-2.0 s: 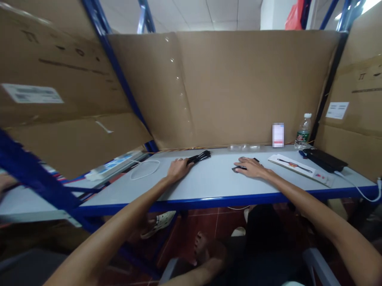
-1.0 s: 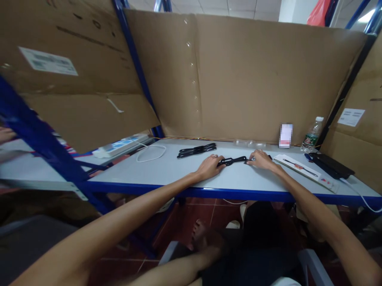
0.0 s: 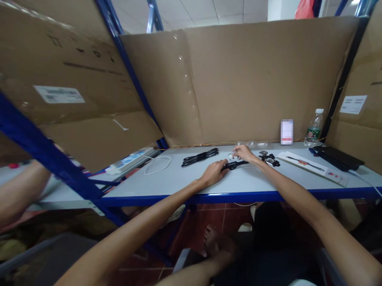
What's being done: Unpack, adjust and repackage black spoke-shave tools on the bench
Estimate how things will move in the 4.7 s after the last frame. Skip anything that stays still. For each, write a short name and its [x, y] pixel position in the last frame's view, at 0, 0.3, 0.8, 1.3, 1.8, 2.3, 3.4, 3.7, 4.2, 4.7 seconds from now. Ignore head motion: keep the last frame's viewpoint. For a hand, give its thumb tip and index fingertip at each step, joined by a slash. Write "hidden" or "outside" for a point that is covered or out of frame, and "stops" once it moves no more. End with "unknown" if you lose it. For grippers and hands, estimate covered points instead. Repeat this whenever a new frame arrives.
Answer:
flat steel blade: [233, 156] [231, 159] [232, 161] [232, 165] [230, 167] [229, 165] [232, 164] stops
right hand: [233, 154]/[232, 154] [231, 157]/[230, 157] [232, 159]/[232, 159] [232, 162]/[232, 163] [236, 170]/[230, 165] [233, 169]/[229, 161] [235, 164]/[232, 157] [259, 154]/[259, 155] [270, 161]/[263, 157] [264, 163]/[260, 159]

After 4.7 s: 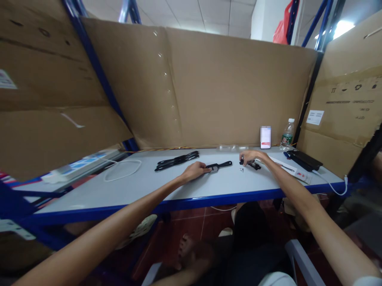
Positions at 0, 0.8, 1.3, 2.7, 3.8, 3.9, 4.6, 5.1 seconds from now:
small black blade cap: [242, 160] [221, 158] [211, 166] [214, 166] stops
small silver screw: [242, 169] [242, 169] [242, 169] [242, 169] [242, 169] [242, 169] [242, 169] [229, 164]
right hand: [245, 166]/[241, 162] [218, 156]/[217, 156] [215, 167]/[212, 171] [217, 170]/[213, 164] [218, 161]/[216, 162] [218, 161]/[216, 163] [242, 160]/[242, 161] [233, 164]/[233, 165]

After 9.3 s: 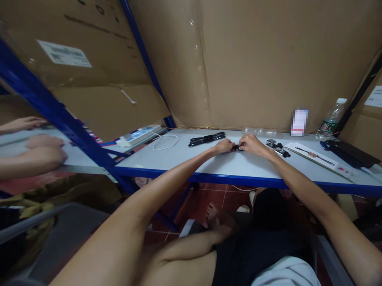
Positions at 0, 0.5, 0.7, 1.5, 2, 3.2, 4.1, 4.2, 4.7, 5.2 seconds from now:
right hand: [240, 148]/[239, 148] [239, 144]/[241, 144] [238, 140]/[247, 146] [242, 147]/[240, 146] [241, 147]/[238, 148] [240, 145]/[237, 147] [240, 140]/[242, 145] [240, 142]/[241, 142] [240, 137]/[242, 144] [247, 150]/[246, 145]

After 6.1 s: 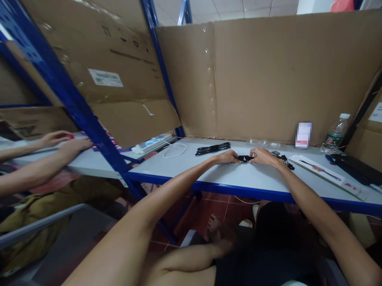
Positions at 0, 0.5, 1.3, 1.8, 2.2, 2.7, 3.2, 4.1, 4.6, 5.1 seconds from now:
right hand: [249, 163]/[250, 159] [250, 162]/[251, 160] [249, 162]/[250, 159] [249, 162]/[250, 159] [246, 160]/[243, 158] [248, 154]/[249, 156] [249, 161]/[250, 160] stops

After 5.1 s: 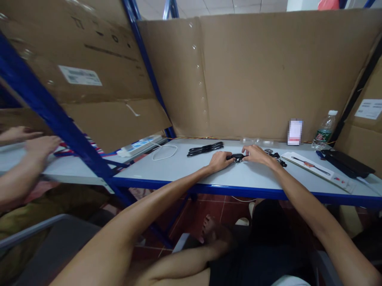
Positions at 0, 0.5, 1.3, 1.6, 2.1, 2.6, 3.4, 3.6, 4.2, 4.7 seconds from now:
left hand: [235, 159]/[230, 163] [234, 157]/[230, 161] [237, 160]/[230, 154] stops
right hand: [243, 160]/[242, 154] [241, 160]/[243, 155] [241, 159]/[243, 154] [242, 160]/[244, 157] [239, 153]/[238, 154] [240, 153]/[239, 154] [244, 154]/[241, 153] [240, 160]/[238, 158] [237, 158]/[239, 158] [240, 156]/[237, 153]

